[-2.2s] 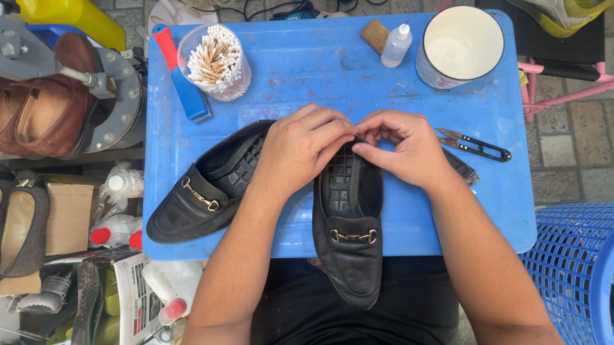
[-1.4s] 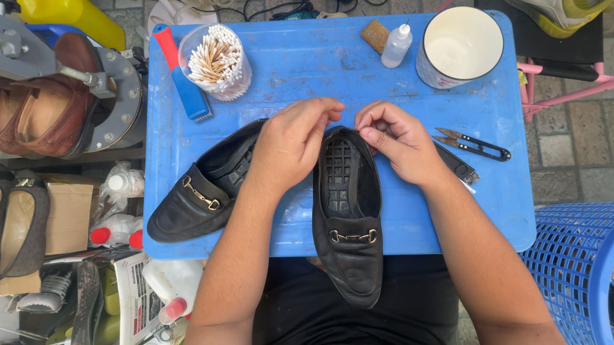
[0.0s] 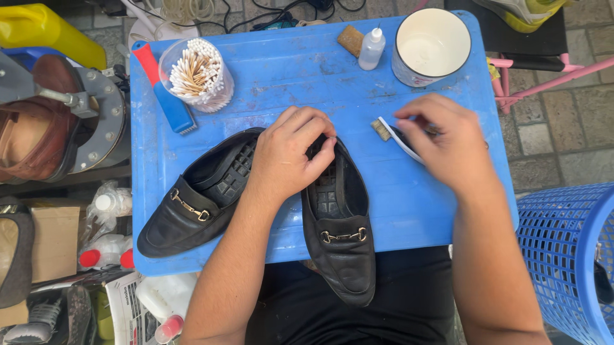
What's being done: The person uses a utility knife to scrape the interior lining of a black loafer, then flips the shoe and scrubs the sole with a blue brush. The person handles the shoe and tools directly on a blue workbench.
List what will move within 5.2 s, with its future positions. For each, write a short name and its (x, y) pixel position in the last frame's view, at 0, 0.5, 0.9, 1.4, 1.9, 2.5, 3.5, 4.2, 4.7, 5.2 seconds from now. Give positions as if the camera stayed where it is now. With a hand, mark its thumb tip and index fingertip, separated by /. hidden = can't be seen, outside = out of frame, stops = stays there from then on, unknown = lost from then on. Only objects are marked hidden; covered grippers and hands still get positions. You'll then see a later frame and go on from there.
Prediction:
black loafer with gold buckle: (339, 220) (339, 221) (335, 221) (333, 224) (334, 225) (334, 226) (336, 225) (348, 250) (341, 218) (315, 211)
black thread snips: (451, 139) (453, 138) (449, 133) (356, 144) (354, 146) (353, 147) (474, 132) (500, 204) stops
left hand: (331, 142)/(327, 136) (327, 140)/(324, 136) (329, 141)/(326, 135) (332, 139)/(329, 134) (333, 141)/(328, 133) (331, 137)/(326, 131) (315, 131)/(306, 109) (341, 158)/(340, 147) (363, 282)/(300, 217) (311, 276)/(274, 220)
right hand: (400, 125)/(400, 115) (453, 155)/(449, 125) (438, 141)/(437, 115) (356, 151)/(354, 133) (352, 149)/(351, 135) (353, 149)/(351, 135) (453, 132)/(468, 118) (349, 161)/(348, 152) (360, 127)/(361, 124) (357, 130)/(331, 124)

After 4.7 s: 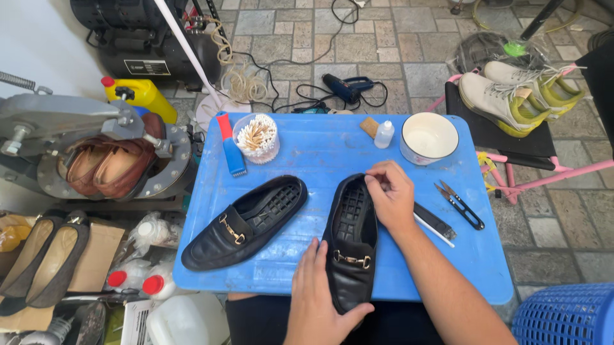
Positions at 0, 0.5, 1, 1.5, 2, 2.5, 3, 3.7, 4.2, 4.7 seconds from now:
black loafer with gold buckle: (352, 244) (332, 237) (324, 249) (370, 222) (396, 238) (358, 247) (323, 220) (311, 220) (311, 220) (321, 206)
black loafer with gold buckle: (244, 223) (244, 223) (244, 223) (249, 219) (238, 231) (249, 227) (222, 230) (228, 225) stops
blue brush with red handle: (230, 146) (230, 146) (230, 146) (230, 146) (230, 146) (230, 146) (230, 146) (225, 137) (205, 121) (393, 214)
left hand: (370, 308)/(319, 241) (324, 299)/(297, 242) (278, 273)/(305, 254) (264, 252)/(217, 207) (222, 255)/(237, 212) (224, 231)/(253, 210) (203, 228)/(222, 198) (241, 149)/(232, 133) (226, 139)/(204, 127) (360, 237)/(334, 208)
right hand: (369, 178)/(370, 175) (367, 177)/(347, 174) (381, 204)/(348, 174) (424, 193)/(413, 190) (441, 246)/(432, 230) (393, 272)/(368, 249) (325, 248)/(313, 232) (318, 274)/(315, 278) (371, 244)/(370, 252) (399, 220)/(377, 197)

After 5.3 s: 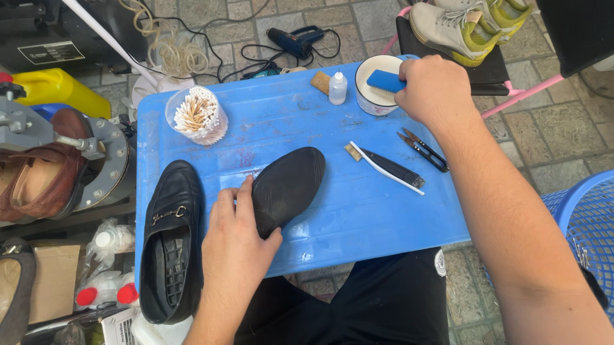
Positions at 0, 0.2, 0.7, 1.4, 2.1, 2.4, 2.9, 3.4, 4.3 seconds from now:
black loafer with gold buckle: (271, 209) (273, 214) (274, 214) (276, 223) (278, 223) (278, 225) (278, 233) (276, 222) (275, 217)
blue brush with red handle: (399, 84) (393, 84) (394, 84) (399, 72) (310, 200) (324, 197) (364, 175) (396, 79) (318, 189)
left hand: (277, 235)/(245, 178) (279, 236)/(250, 178) (284, 235)/(252, 179) (298, 239)/(257, 176) (302, 240)/(246, 187) (298, 244)/(243, 190) (292, 253)/(247, 197) (281, 243)/(248, 197) (286, 235)/(242, 197)
right hand: (406, 95)/(406, 80) (402, 96)/(400, 82) (401, 96)/(402, 80) (397, 88)/(407, 65) (316, 217)/(314, 191) (329, 212)/(328, 186) (359, 191)/(367, 165) (392, 94)/(399, 73) (320, 206)/(323, 182)

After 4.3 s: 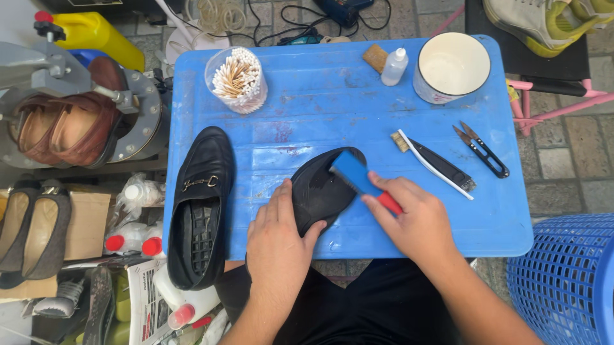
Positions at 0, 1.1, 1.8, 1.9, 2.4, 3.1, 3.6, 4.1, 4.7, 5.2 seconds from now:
blue brush with red handle: (367, 184) (365, 182) (349, 186) (331, 209) (362, 182) (348, 213) (371, 215) (382, 213) (380, 183) (372, 172)
right hand: (364, 201)/(371, 177) (358, 197)/(368, 177) (343, 206)/(352, 182) (335, 224)/(341, 199) (353, 199)/(363, 176) (350, 228)/(352, 204) (370, 232)/(377, 208) (378, 226)/(387, 205) (375, 193)/(385, 176) (368, 187)/(377, 167)

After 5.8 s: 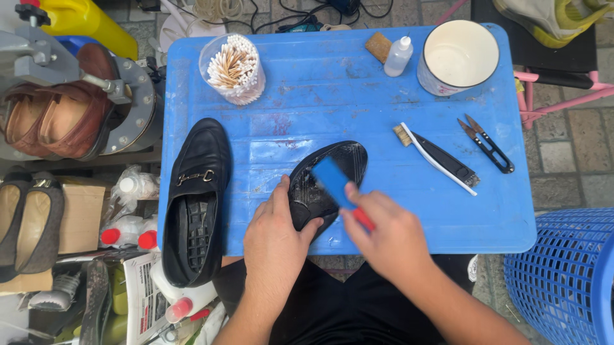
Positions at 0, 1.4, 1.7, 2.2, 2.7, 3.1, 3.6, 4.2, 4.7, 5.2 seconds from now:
blue brush with red handle: (344, 195) (337, 201) (335, 195) (340, 222) (374, 178) (371, 169) (368, 162) (374, 197) (374, 197) (374, 203)
left hand: (321, 224)/(280, 178) (317, 230)/(279, 185) (317, 230)/(280, 188) (316, 231)/(279, 186) (318, 236)/(284, 173) stops
right hand: (349, 213)/(353, 192) (333, 223)/(340, 199) (333, 219)/(337, 194) (343, 242)/(347, 215) (370, 196)/(380, 175) (368, 186)/(377, 166) (366, 176)/(374, 155) (371, 215)/(382, 191) (372, 210)/(381, 190) (372, 219)/(381, 196)

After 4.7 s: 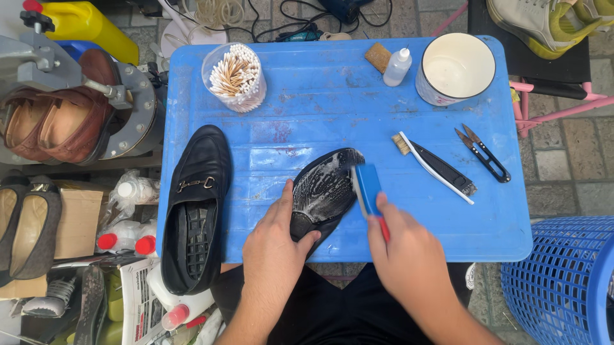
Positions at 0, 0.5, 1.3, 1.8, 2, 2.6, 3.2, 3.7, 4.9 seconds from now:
blue brush with red handle: (373, 202) (373, 208) (366, 153) (365, 157) (374, 213) (370, 205) (344, 207) (341, 231) (345, 190)
left hand: (318, 238)/(285, 176) (318, 240)/(285, 178) (321, 238)/(285, 177) (321, 240)/(286, 179) (320, 242)/(287, 180) (321, 242)/(285, 181) (322, 236)/(280, 188) (324, 233)/(291, 213) (319, 235)/(300, 208)
right hand: (371, 216)/(380, 196) (371, 224)/(380, 202) (363, 167)/(373, 148) (361, 169)/(370, 152) (369, 225)/(380, 201) (365, 226)/(376, 203) (344, 226)/(349, 202) (343, 253)/(344, 226) (347, 205)/(351, 190)

